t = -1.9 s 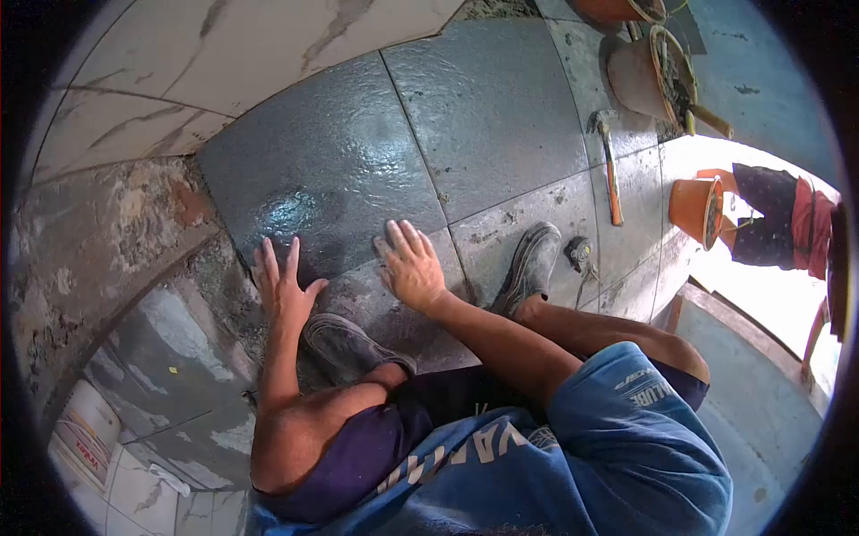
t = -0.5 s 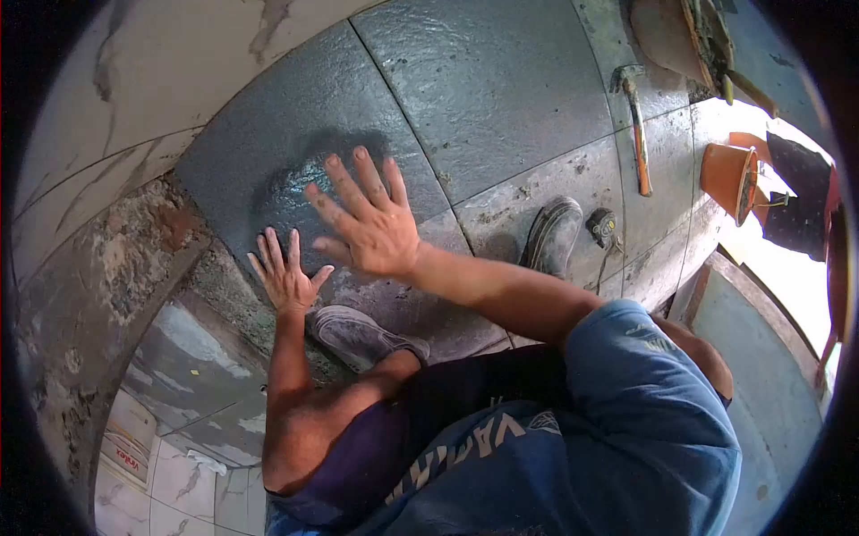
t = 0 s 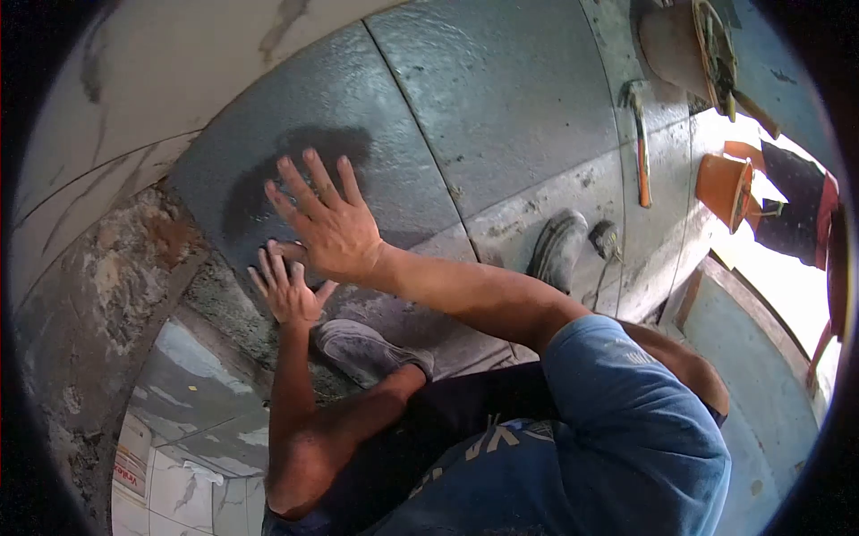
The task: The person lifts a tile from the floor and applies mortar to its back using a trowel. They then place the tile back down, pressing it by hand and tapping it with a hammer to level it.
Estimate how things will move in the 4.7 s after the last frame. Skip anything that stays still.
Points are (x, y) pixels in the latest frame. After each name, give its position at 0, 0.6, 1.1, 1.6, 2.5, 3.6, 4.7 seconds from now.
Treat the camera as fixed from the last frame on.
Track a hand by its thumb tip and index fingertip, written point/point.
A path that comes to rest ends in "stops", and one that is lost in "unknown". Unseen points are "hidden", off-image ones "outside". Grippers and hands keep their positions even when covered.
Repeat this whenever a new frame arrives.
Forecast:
left hand: (335, 278)/(293, 242) (331, 280)/(288, 243) (319, 273)/(262, 244) (336, 289)/(287, 251) (302, 286)/(269, 266) (336, 323)/(298, 308) (333, 324)/(293, 316)
right hand: (283, 256)/(269, 193) (267, 157)/(283, 95) (176, 259)/(146, 212) (260, 233)/(255, 167) (335, 149)/(339, 100) (267, 283)/(243, 240) (363, 222)/(385, 183)

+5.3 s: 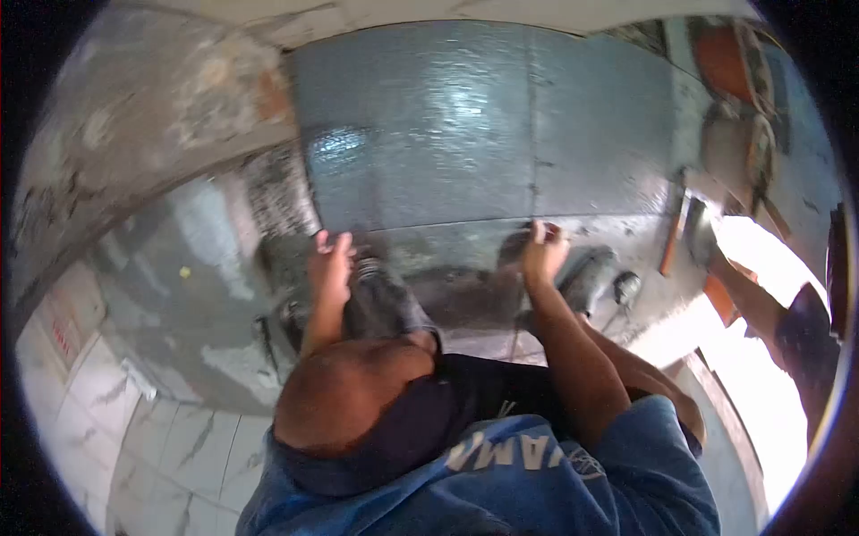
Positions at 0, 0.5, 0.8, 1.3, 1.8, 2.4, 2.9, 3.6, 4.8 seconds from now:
putty knife with yellow handle: (758, 207) (758, 207) (758, 207) (758, 207) (763, 232) (747, 270) (746, 223) (622, 252) (546, 223)
left hand: (345, 233)/(328, 231) (349, 235)/(325, 223) (367, 230)/(355, 203) (362, 199)/(371, 150) (326, 210)/(323, 147) (344, 186)/(348, 124) (345, 200)/(340, 141) (424, 217)/(433, 179) (438, 228)/(444, 198)
right hand: (538, 221)/(549, 226) (520, 222)/(531, 218) (543, 217)/(541, 211) (761, 230)/(759, 235) (758, 235)/(757, 242) (736, 278)/(745, 275) (727, 231)/(743, 219) (627, 272)/(624, 257) (550, 226)/(549, 234)

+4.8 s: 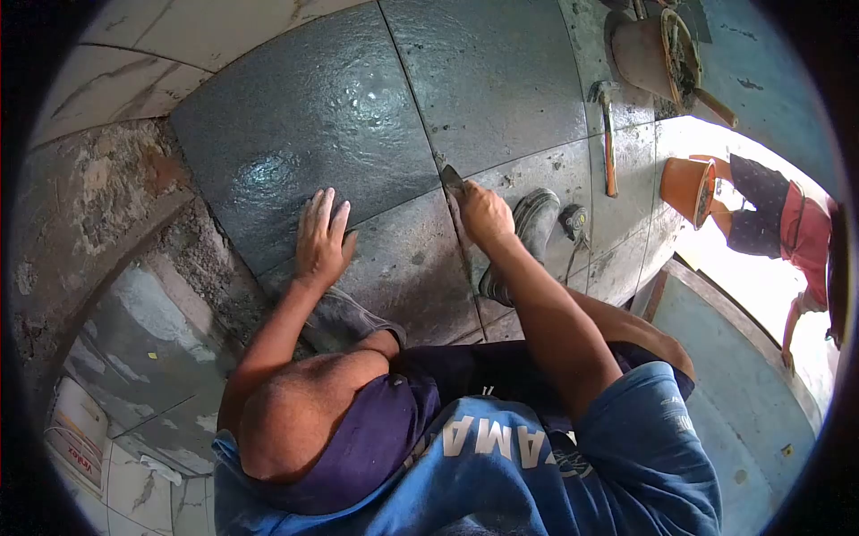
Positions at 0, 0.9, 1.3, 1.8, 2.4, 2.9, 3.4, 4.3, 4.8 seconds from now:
gray square floor tile with terracotta back: (306, 134) (306, 134) (306, 134) (306, 134) (306, 118) (315, 111) (293, 114) (643, 81) (730, 144)
putty knife with yellow handle: (458, 188) (463, 180) (452, 182) (459, 177) (457, 179) (539, 148) (560, 153) stops
left hand: (351, 232)/(345, 202) (350, 224)/(346, 193) (357, 210)/(356, 180) (391, 198)/(412, 171) (430, 197)/(442, 166) (447, 210)/(447, 172) (443, 212)/(450, 173) (516, 95)/(490, 111) (700, 34)/(709, 47)
right hand: (465, 190)/(468, 197) (465, 185)/(477, 186) (460, 182)/(468, 190) (456, 184)/(474, 181) (462, 189)/(470, 180) (541, 149)/(556, 142) (375, 76)/(380, 76) (773, 198)/(761, 184) (774, 256)/(781, 244)

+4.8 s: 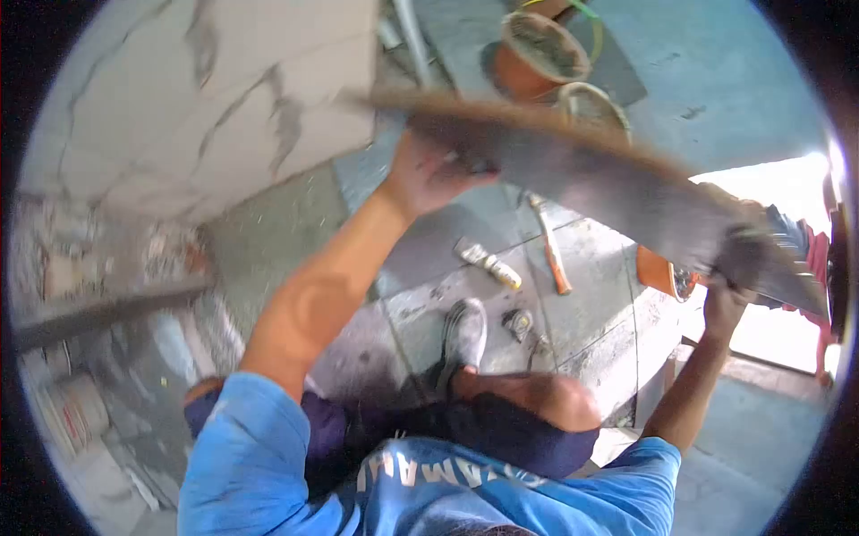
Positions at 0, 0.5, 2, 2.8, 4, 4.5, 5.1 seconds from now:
gray square floor tile with terracotta back: (591, 181) (507, 233) (497, 242) stops
mortar trowel with wooden handle: hidden hidden hidden hidden (561, 44) (529, 72) (537, 48)
left hand: (434, 112)/(479, 109) (423, 189)/(423, 181) (470, 238)/(467, 233) (470, 249)/(463, 248) unknown
right hand: (716, 273)/(723, 253) (602, 273)/(594, 258) (572, 249)/(581, 243) (606, 210)/(616, 203) (567, 60)/(565, 58) (527, 71)/(525, 71) (544, 54)/(540, 57)

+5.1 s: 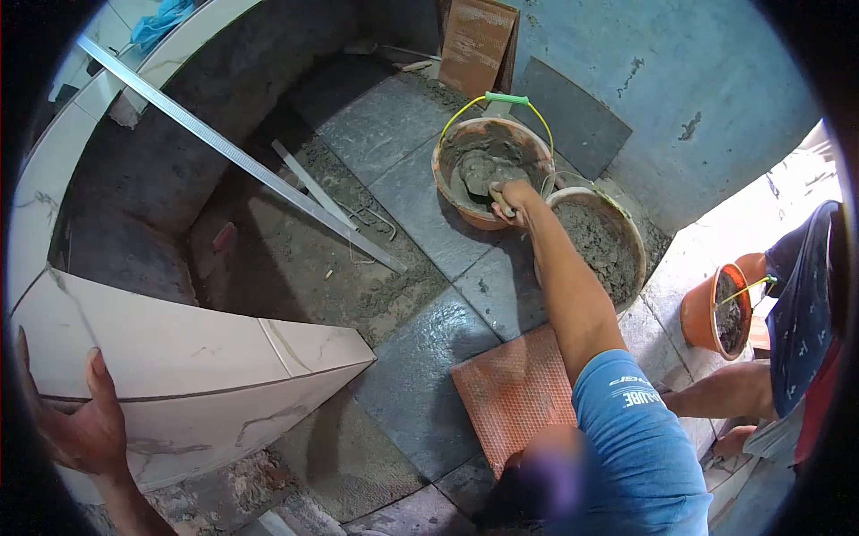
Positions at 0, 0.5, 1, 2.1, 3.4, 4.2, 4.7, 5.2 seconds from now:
mortar trowel with wooden handle: (485, 180) (498, 172) (497, 178) (586, 358) (560, 433) (578, 392) (583, 386) (568, 386)
right hand: (495, 184)/(493, 191) (508, 198)/(503, 198) (506, 208)/(501, 205) (613, 430)/(613, 398) (590, 459)/(598, 447) (602, 421)/(609, 414) (601, 417)/(606, 412) (584, 410)/(583, 406)

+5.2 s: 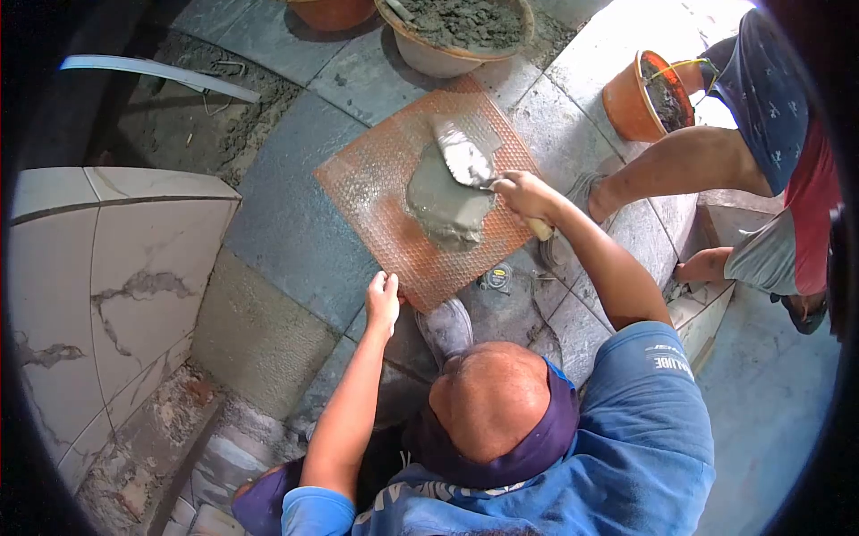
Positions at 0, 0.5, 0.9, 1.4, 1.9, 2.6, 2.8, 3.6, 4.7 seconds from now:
gray square floor tile with terracotta back: (434, 192) (431, 193) (435, 193) (432, 192) (432, 190) (462, 193) (464, 193) (449, 189) (430, 197)
mortar trowel with wooden handle: (466, 159) (477, 171) (439, 243) (438, 208) (463, 136) (490, 141) (478, 186) (485, 191) (450, 259)
right hand: (496, 185)/(496, 186) (518, 205)/(522, 193) (473, 276)/(480, 265) (487, 238)/(494, 225) (493, 168)/(504, 161) (522, 168)/(521, 169) (517, 216)/(513, 208) (530, 237)/(537, 220) (504, 289)/(506, 268)

